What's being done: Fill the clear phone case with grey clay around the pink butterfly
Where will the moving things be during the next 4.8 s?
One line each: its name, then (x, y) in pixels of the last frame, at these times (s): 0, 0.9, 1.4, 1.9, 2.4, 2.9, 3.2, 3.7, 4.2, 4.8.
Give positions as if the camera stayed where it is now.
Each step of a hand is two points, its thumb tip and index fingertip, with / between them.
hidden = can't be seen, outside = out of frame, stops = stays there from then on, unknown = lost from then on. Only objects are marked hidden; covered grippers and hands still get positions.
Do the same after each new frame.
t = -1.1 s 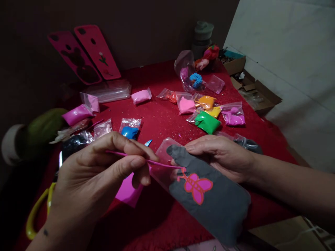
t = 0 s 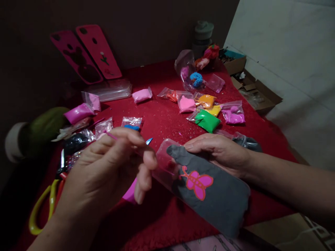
pink sculpting tool: (137, 151) (154, 159) (156, 158) (154, 157) (156, 159) (155, 158) (152, 154) (154, 157) (155, 157) (148, 178)
left hand: (137, 137)/(145, 144) (161, 153)/(171, 166) (160, 153)/(168, 166) (162, 151)/(171, 164) (163, 154)/(173, 163) (162, 156)/(170, 168) (157, 149)/(166, 161) (159, 152)/(169, 160) (158, 154)/(172, 162) (161, 176)/(181, 177)
right hand: (186, 153)/(189, 160) (184, 157)/(185, 165) (183, 157)/(188, 166) (185, 158)/(188, 166) (183, 158)/(190, 166) (183, 158)/(183, 167) (183, 158)/(186, 166) (184, 159)/(189, 165) (185, 159)/(192, 165) (184, 160)/(186, 165)

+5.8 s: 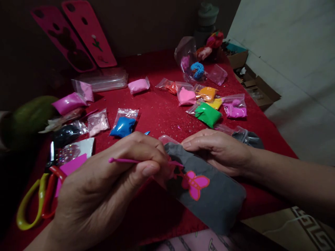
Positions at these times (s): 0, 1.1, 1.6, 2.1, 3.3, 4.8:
clear phone case with grey clay and pink butterfly: (197, 184) (190, 176) (185, 165) (186, 161) (179, 176) (179, 176)
pink sculpting tool: (146, 162) (138, 141) (115, 139) hidden hidden hidden
left hand: (159, 163)/(180, 171) (144, 131)/(152, 138) (133, 124)/(127, 142) (146, 127)/(154, 129) (161, 139)/(162, 162) (163, 138)/(160, 164)
right hand: (185, 153)/(186, 160) (184, 145)/(183, 152) (188, 134)/(186, 141) unknown

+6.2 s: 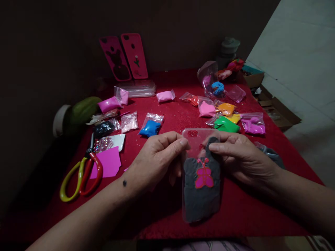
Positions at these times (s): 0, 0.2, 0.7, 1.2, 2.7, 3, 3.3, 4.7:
clear phone case with grey clay and pink butterfly: (202, 174) (201, 175) (202, 176) (205, 175) (200, 167) (201, 168) (200, 167) (202, 174)
right hand: (206, 146)/(206, 146) (203, 152)/(207, 150) (206, 143)/(208, 149) (210, 143)/(210, 147) (213, 136)/(211, 141) (216, 136)/(213, 137) (211, 142)/(206, 139) (204, 156)/(202, 153)

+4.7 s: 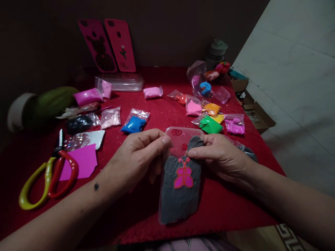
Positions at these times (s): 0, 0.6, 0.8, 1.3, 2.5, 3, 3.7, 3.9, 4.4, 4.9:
clear phone case with grey clay and pink butterfly: (182, 174) (182, 174) (183, 174) (183, 174) (192, 156) (191, 157) (189, 159) (188, 160) (186, 159) (185, 157)
pink sculpting tool: hidden hidden hidden hidden (152, 149) (158, 143) (158, 131) (160, 132) (162, 135) (162, 137)
left hand: (173, 138)/(166, 157) (174, 139)/(168, 156) (174, 139)/(167, 156) (175, 139)/(168, 155) (154, 141)/(150, 145) (146, 147)/(149, 151) (159, 132)/(155, 133) (163, 133)/(159, 136) (165, 134)/(161, 137) (168, 139)/(164, 139)
right hand: (186, 156)/(185, 153) (188, 156)/(186, 153) (186, 156)/(186, 154) (185, 154)/(187, 155) (200, 132)/(199, 128) (202, 131)/(203, 129) (199, 139)/(195, 136) (198, 140)/(197, 138) (197, 143)/(198, 139) (197, 143)/(197, 137)

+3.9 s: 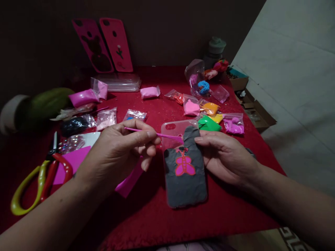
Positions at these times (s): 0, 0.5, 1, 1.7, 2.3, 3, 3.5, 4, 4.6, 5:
pink sculpting tool: (154, 134) (156, 137) (156, 138) (157, 138) (157, 138) (158, 139) (162, 141) stops
left hand: (158, 135)/(152, 138) (160, 136)/(156, 139) (163, 140)/(158, 141) (163, 138)/(159, 141) (163, 139)/(159, 141) (163, 140)/(160, 144) (163, 143)/(162, 149) (162, 142)/(161, 145) (161, 144)/(161, 149) (163, 143)/(162, 148)
right hand: (194, 142)/(193, 139) (193, 145)/(195, 140) (194, 144)/(193, 138) (195, 128)/(192, 129) (194, 129)/(189, 127) (195, 130)/(187, 128) (195, 130)/(190, 130) stops

